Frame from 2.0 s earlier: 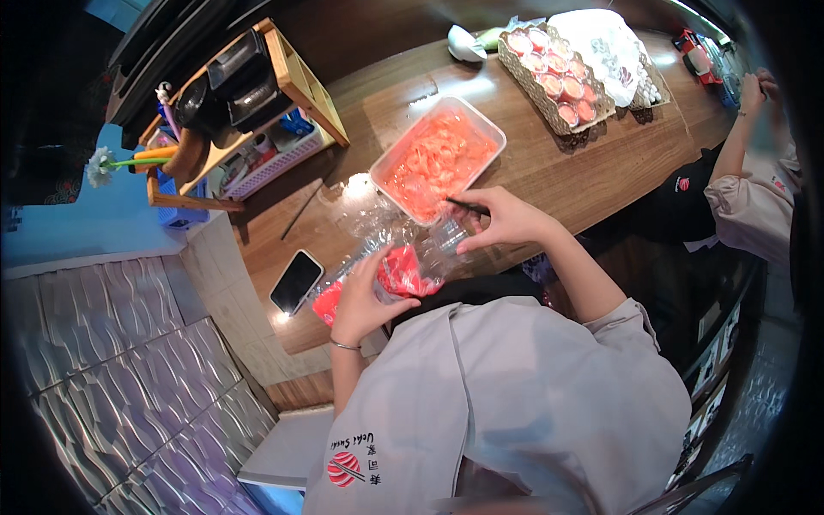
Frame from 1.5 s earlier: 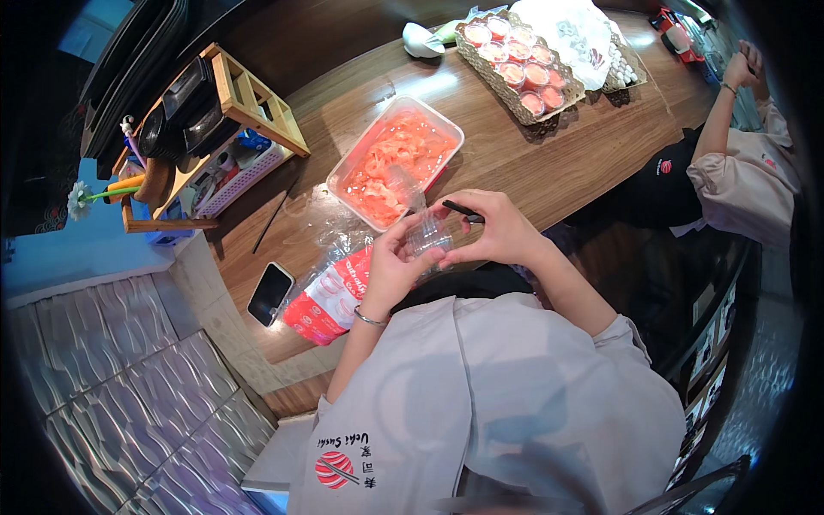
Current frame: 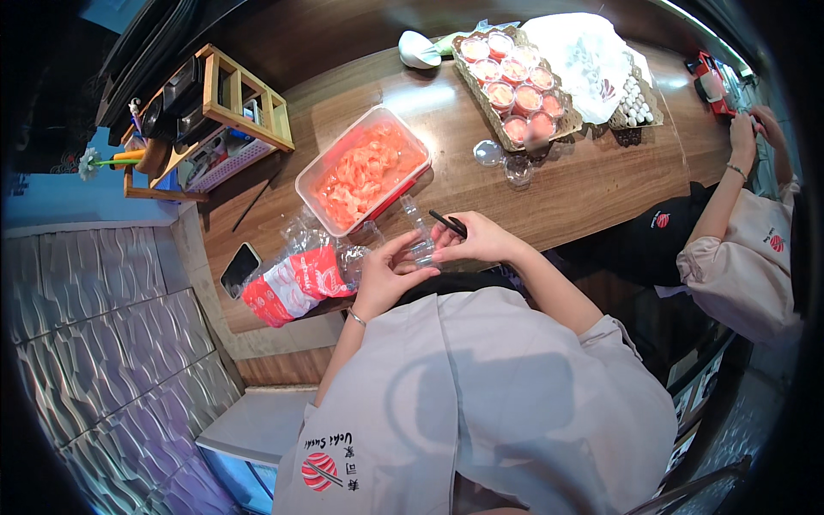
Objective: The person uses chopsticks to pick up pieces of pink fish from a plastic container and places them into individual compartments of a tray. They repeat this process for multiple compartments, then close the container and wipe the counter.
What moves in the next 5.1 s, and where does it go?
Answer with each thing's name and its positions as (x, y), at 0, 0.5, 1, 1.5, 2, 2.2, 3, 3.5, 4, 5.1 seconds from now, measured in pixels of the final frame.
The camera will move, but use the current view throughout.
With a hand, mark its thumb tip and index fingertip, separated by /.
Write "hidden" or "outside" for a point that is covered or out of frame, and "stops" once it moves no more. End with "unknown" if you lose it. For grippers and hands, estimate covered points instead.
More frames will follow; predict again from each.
pair of black chopsticks: (448, 224) (441, 230) (533, 206) (522, 141) (381, 194) (386, 188) (368, 206) (370, 207) (380, 209) (368, 217)
small clear lidded plastic cup: (418, 252) (416, 253) (303, 250) (291, 255) (283, 262) (254, 265) (113, 394) (98, 397) (245, 433) (156, 425)
small clear lidded plastic cup: (424, 248) (420, 249) (486, 203) (479, 201) stops
left hand: (429, 271)/(419, 232) (427, 274)/(415, 235) (325, 265)/(299, 231) (311, 264)/(280, 237) (303, 266)/(276, 242) (261, 266)/(243, 249) (115, 441)/(104, 447) (100, 418)/(89, 425) (224, 510)/(281, 361) (172, 470)/(144, 362)
right hand: (435, 259)/(440, 242) (434, 258)/(437, 243) (482, 214)/(499, 185) (529, 106)/(499, 112) (374, 196)/(375, 193) (384, 183)/(384, 183) (368, 206)/(370, 203) (370, 205)/(371, 203) (382, 208)/(384, 202) (365, 217)/(367, 209)

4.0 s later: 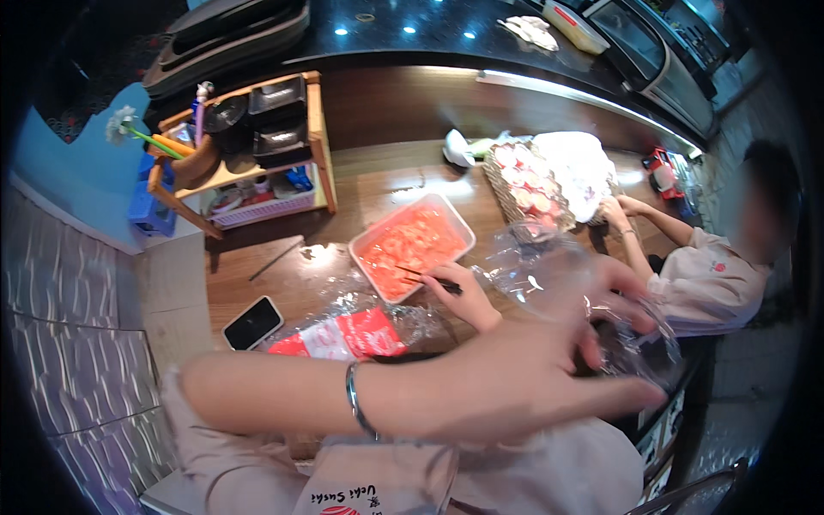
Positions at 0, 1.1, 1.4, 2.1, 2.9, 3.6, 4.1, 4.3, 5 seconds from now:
pair of black chopsticks: (429, 279) (430, 284) (427, 278) (417, 272) (480, 237) (477, 230) (484, 243) (490, 244) (485, 278)
small clear lidded plastic cup: (624, 345) (607, 368) hidden hidden (326, 289) (391, 264) (416, 263) stops
left hand: (645, 399)/(634, 293) (595, 434)/(607, 307) unknown
right hand: (432, 278)/(433, 274) (429, 284)/(429, 277) (430, 276)/(430, 272) (419, 262)/(418, 272) (509, 219)/(494, 235) (508, 208)/(495, 226) (508, 217)/(500, 236) (506, 219)/(498, 240) (486, 287)/(488, 277)

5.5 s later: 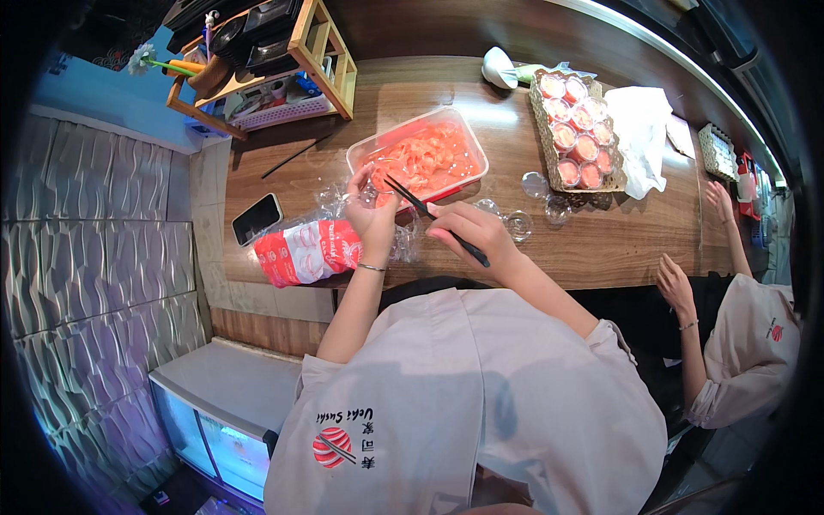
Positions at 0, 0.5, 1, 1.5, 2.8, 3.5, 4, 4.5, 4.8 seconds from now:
pair of black chopsticks: (435, 219) (443, 184) (463, 173) (434, 193) (475, 178) (487, 182) (496, 175) (487, 169) (481, 168)
small clear lidded plastic cup: (382, 182) (323, 194) (336, 194) (338, 195) (404, 179) (402, 186) (409, 199) (404, 208) (402, 209)
left hand: (398, 188)/(369, 166) (340, 197)/(308, 187) (355, 199)/(322, 184) (357, 201)/(325, 186) (417, 195)/(391, 167) (412, 205)/(390, 165) (410, 223)/(405, 171) (405, 236)/(412, 178) (405, 237)/(405, 166)
right hand: (436, 235)/(440, 222) (444, 169)/(441, 180) (476, 153)/(469, 167) (431, 184)/(433, 188) (491, 157)/(480, 173) (520, 160)/(505, 178) (534, 146)/(520, 162) (526, 130)/(517, 154) (512, 126)/(509, 149)

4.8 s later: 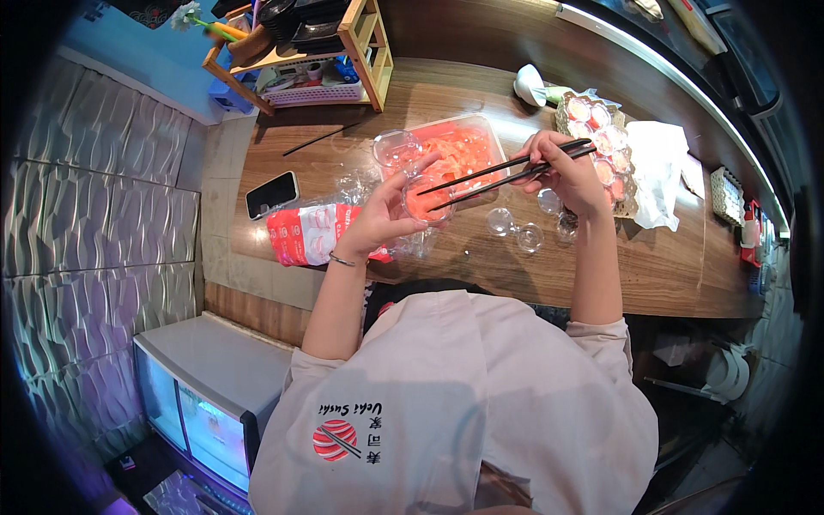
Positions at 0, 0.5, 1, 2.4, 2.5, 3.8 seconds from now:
pair of black chopsticks: (509, 173) (558, 138) (508, 175) (491, 189) (488, 188) hidden
small clear lidded plastic cup: (429, 200) (448, 219) (454, 215) (464, 186) (463, 183) (613, 193)
left hand: (429, 226)/(436, 159) (444, 253)/(464, 190) (449, 248)/(465, 191) (458, 172)/(464, 160) (455, 171)/(461, 160) (503, 248)/(493, 244)
right hand: (543, 137)/(537, 159) (574, 109)/(550, 129) (478, 180)/(469, 197) (471, 195)/(474, 175) (467, 197)/(473, 174) (607, 182)/(614, 186)

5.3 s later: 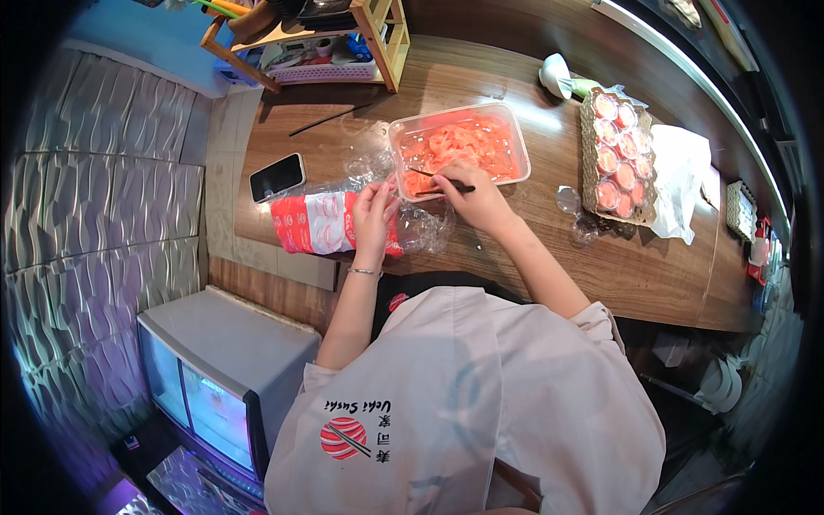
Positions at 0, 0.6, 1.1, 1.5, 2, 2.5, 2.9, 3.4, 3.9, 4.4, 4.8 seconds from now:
pair of black chopsticks: (443, 182) (469, 169) (514, 160) (517, 154) (507, 179) (514, 184) (518, 169) (486, 216) (531, 176) (506, 177) (523, 167)
small clear lidded plastic cup: (376, 144) (369, 149) (374, 141) (423, 149) (443, 150) (442, 156) (450, 166) (447, 166) (441, 164) (404, 156) (408, 157)
left hand: (382, 186)/(390, 188) (375, 190)/(381, 192) (391, 181)/(394, 187) (422, 174)/(415, 177) (432, 172)/(432, 179) (431, 179)/(432, 186) (435, 183)/(436, 192) (431, 179)/(432, 188) (425, 179)/(427, 185) (390, 174)/(392, 180) (394, 172)/(396, 180)
right hand: (439, 181)/(440, 177) (489, 151)/(477, 166) (547, 146)/(530, 158) (566, 141)/(543, 155) (519, 171)/(513, 179) (538, 173)/(526, 185) (552, 163)/(532, 172) (490, 235)/(492, 226) (556, 173)/(545, 180) (512, 164)/(508, 173) (553, 149)/(535, 166)

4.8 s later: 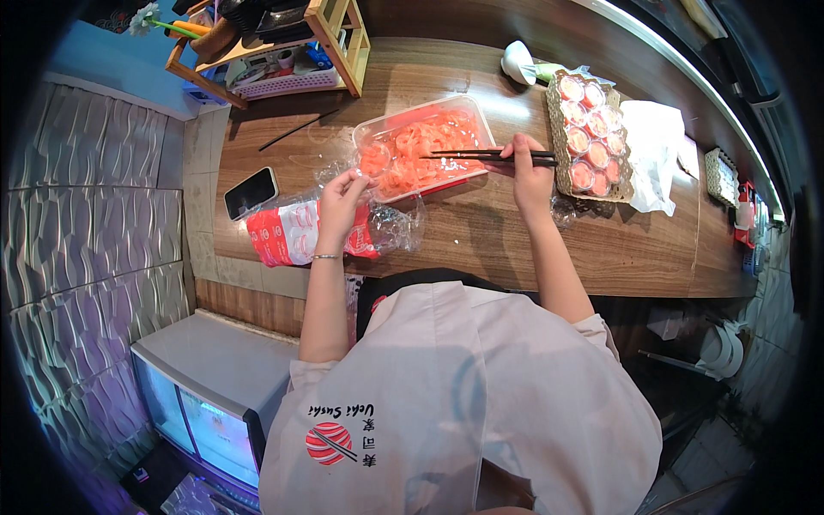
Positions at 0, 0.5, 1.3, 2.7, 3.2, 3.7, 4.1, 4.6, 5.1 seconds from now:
pair of black chopsticks: (492, 156) (479, 157) (489, 155) (492, 168) (494, 165) (500, 158) (502, 173) (511, 182) (513, 181)
small clear lidded plastic cup: (375, 158) (404, 157) (419, 156) (420, 173) (430, 180) stops
left hand: (364, 175)/(367, 183) (397, 172)/(394, 181) (405, 177)/(406, 184) (407, 196)/(407, 199) (414, 200)/(413, 206) stops
right hand: (519, 135)/(504, 154) (503, 136)/(492, 156) (515, 143)/(498, 152) (531, 143)/(516, 161) (539, 141)/(524, 157) (551, 139)/(533, 155) (541, 150)/(524, 169) (541, 164)/(523, 182) (543, 165)/(525, 181)

